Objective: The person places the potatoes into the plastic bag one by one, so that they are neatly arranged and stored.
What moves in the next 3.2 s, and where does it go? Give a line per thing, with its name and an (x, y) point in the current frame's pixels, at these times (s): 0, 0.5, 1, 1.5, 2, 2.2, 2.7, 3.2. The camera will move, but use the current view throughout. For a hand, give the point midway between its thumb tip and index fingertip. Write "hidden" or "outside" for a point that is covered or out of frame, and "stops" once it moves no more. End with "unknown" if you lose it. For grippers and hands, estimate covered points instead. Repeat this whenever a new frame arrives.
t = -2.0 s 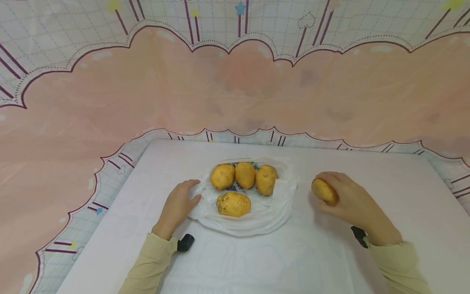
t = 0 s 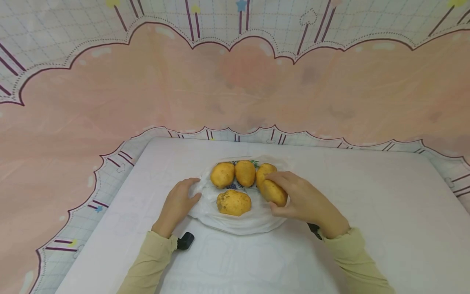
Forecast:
yellow potato: (273, 193) (262, 198) (256, 199) (252, 197) (253, 197) (253, 196) stops
right hand: (263, 191) (252, 197) (245, 198) (242, 196) (241, 197) (243, 196) (239, 191) (237, 190)

